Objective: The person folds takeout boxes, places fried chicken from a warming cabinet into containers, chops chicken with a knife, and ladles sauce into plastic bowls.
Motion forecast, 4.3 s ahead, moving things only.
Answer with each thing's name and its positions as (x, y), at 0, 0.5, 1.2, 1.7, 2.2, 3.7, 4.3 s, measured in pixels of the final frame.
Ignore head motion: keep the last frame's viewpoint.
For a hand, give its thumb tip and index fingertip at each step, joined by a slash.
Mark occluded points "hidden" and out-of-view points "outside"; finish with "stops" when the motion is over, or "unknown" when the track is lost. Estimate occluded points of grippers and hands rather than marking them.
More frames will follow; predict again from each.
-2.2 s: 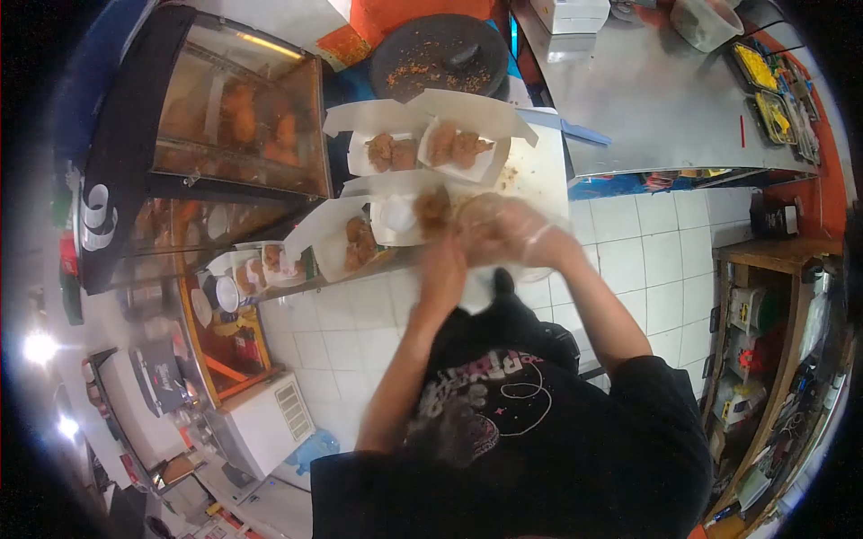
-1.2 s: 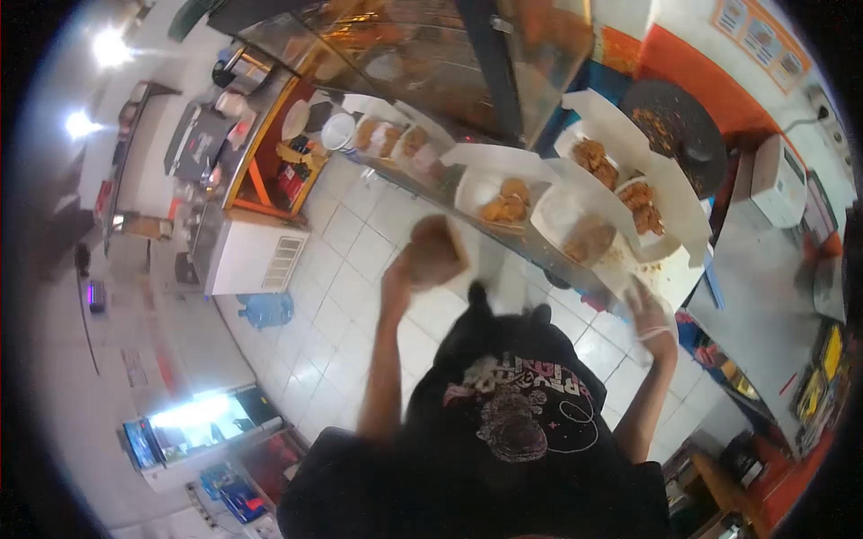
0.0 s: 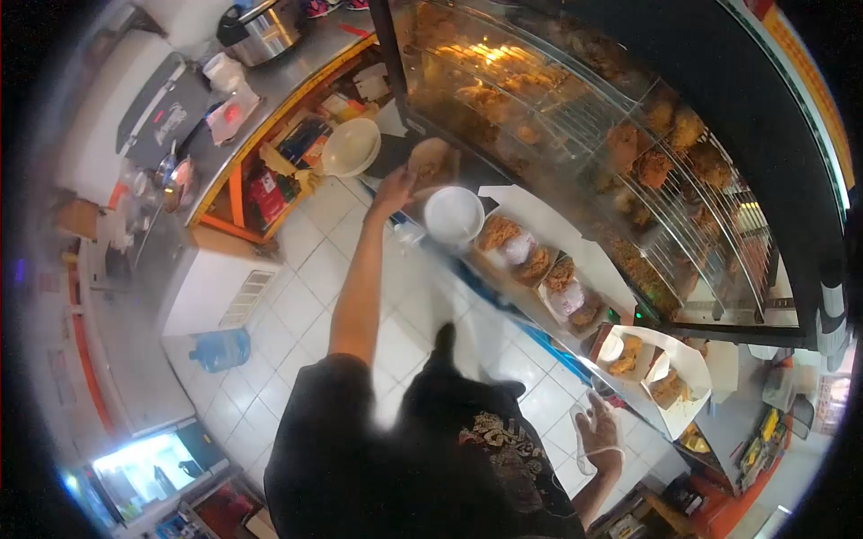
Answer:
large translucent plastic bowl: (351, 147) (352, 147) (383, 150) stops
rectangular steel sauce pan: hidden hidden hidden hidden hidden (532, 165) (497, 239)
black ladle: hidden hidden hidden hidden hidden (516, 161) (490, 238)
sliding glass cabinet door: (485, 94) (485, 94) (495, 88) (622, 179) (656, 215) stops
left hand: (419, 173)/(415, 169) (341, 168)/(332, 170) (476, 67)/(431, 57) (534, 194)/(521, 152) (365, 208)/(362, 200) (374, 187)/(344, 163) (434, 233)/(427, 220)
right hand: (578, 415)/(594, 394) (564, 409)/(582, 391) (556, 411)/(572, 391) (536, 335)/(545, 314) (562, 159)/(558, 158) (542, 208)/(540, 204) (504, 300)/(518, 293)

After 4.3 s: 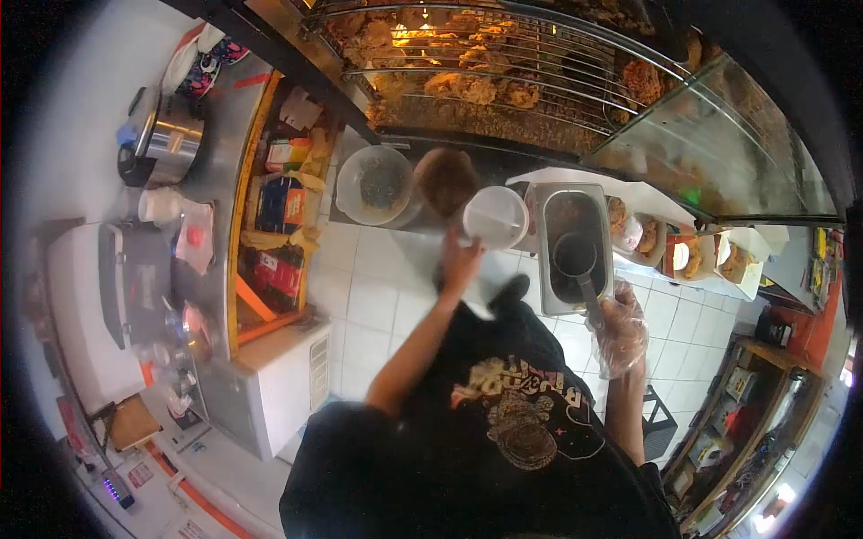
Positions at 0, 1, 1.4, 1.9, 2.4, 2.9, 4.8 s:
large translucent plastic bowl: (375, 185) (375, 185) (375, 185) (375, 185) (375, 185) (378, 185) (339, 164)
white divided round bowl: (495, 218) (290, 208) (342, 258) (371, 267) (421, 283) (418, 300) (396, 222)
rectangular steel sauce pan: (574, 248) (498, 242) (506, 215) stops
black ladle: (577, 261) (499, 262) (499, 238) (495, 232) stops
left hand: (474, 237)/(461, 228) (275, 231)/(268, 217) (323, 262)/(327, 243) (353, 267)/(356, 247) (345, 241)/(342, 222) (364, 206)/(333, 141) (312, 200)/(302, 173)
right hand: (606, 303)/(612, 285) (511, 286)/(516, 275) (506, 261)/(512, 252) (395, 280)/(412, 258) (435, 294)/(454, 274) (426, 316)/(439, 299) (397, 245)/(405, 235)

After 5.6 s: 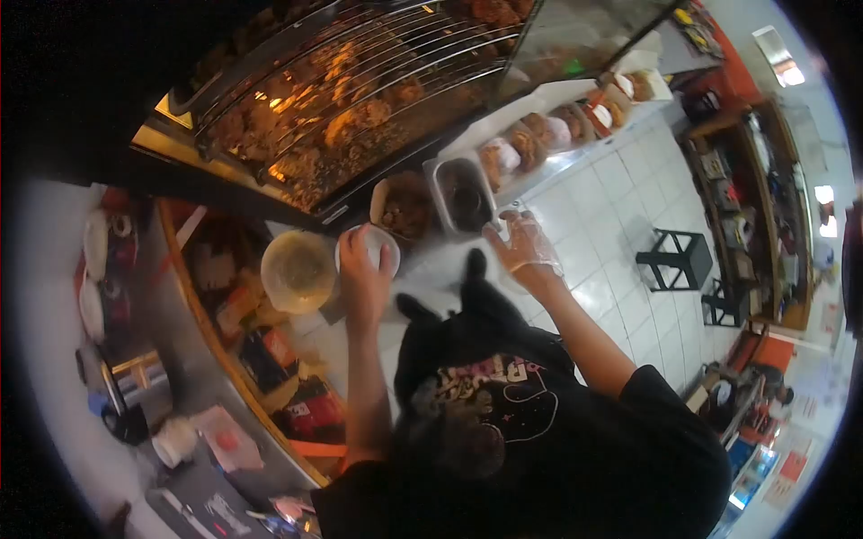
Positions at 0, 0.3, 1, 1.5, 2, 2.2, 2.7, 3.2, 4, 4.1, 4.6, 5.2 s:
black ladle: (471, 208) (468, 204) (460, 174) (455, 179) (462, 191) (461, 188) (461, 187) (467, 213) (467, 216) (467, 217) (468, 213) (472, 208)
left hand: (384, 247)/(369, 227) (392, 231)/(383, 219) (459, 252)/(445, 248) (459, 240)/(450, 241) stops
right hand: (491, 231)/(508, 218) (490, 227)/(497, 225) (491, 193)/(478, 181) (487, 204)/(472, 192) (499, 206)/(485, 198) (496, 209)/(477, 196) (494, 201)/(478, 194) (496, 230)/(481, 219) (493, 223)/(479, 218) (492, 222)/(479, 219) (487, 209)/(480, 204) (489, 186)/(483, 190)

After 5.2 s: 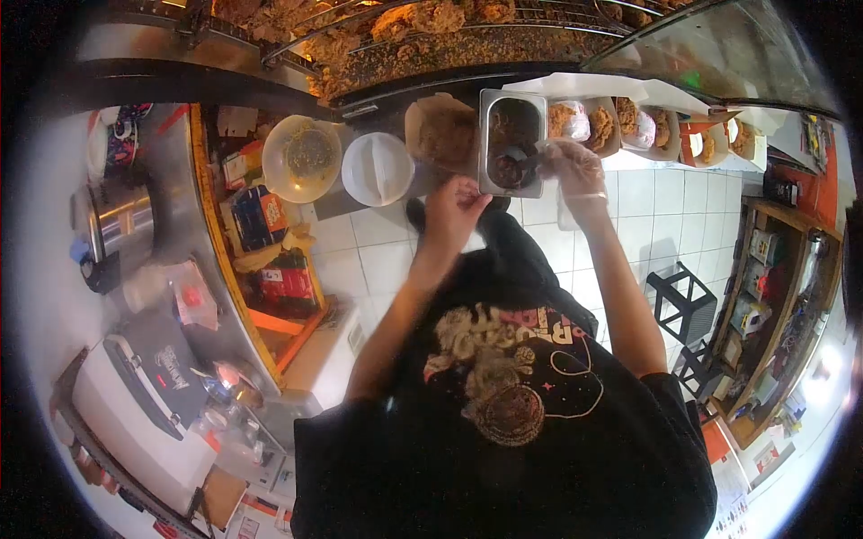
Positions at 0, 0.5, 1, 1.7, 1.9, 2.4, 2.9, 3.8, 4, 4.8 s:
white divided round bowl: (378, 170) (378, 170) (378, 170) (378, 170) (375, 170) (364, 178) (355, 182) (338, 187) (332, 189) (321, 204)
black ladle: (515, 164) (518, 163) (518, 159) (531, 144) (460, 154) (387, 174) (370, 176) (365, 176) (361, 176) (402, 164)
left hand: (488, 196)/(475, 189) (490, 198)/(478, 189) (491, 199)/(478, 185) (354, 204)/(350, 208) (364, 195)/(361, 194) (371, 202)/(347, 179) (370, 203)/(343, 177) (368, 202)/(344, 173) (367, 201)/(342, 174) (365, 204)/(340, 181)
right hand: (544, 154)/(536, 153) (557, 155)/(548, 150) (567, 162)/(561, 156) (578, 160)/(584, 151) (531, 158)/(528, 147) (423, 175)/(423, 165) (397, 219)/(380, 192) (390, 205)/(380, 187) (387, 205)/(381, 189) (454, 175)/(453, 162)

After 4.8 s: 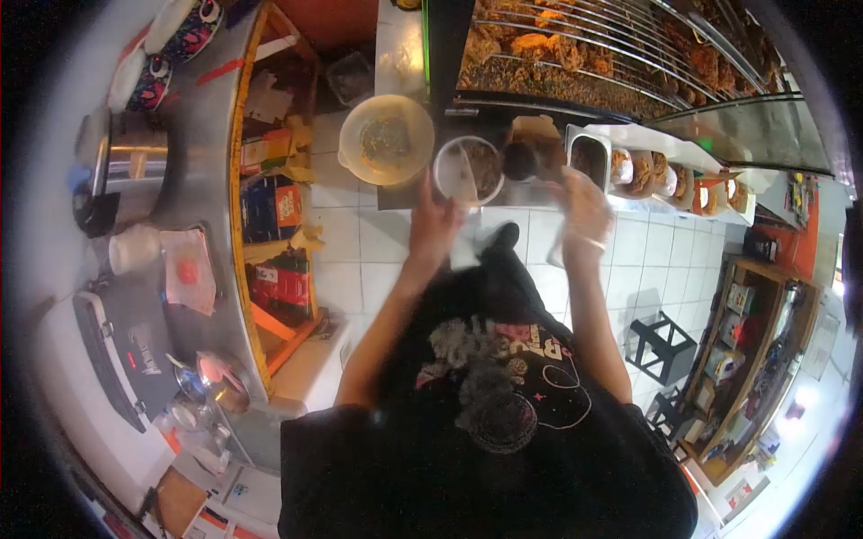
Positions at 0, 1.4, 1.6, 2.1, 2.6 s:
large translucent plastic bowl: (386, 139) (365, 170) (418, 177) (570, 190) (558, 192)
white divided round bowl: (469, 171) (460, 155) stops
black ladle: (525, 163) (584, 189) (584, 189) hidden hidden
left hand: (455, 197)/(427, 172) (338, 201)/(323, 192) (374, 205)/(363, 185) (438, 170)/(427, 164) (439, 158)/(433, 155)
right hand: (570, 183)/(566, 173) (436, 215)/(432, 203) (462, 211)/(472, 177) (568, 243)/(573, 227) (581, 235)/(586, 216)

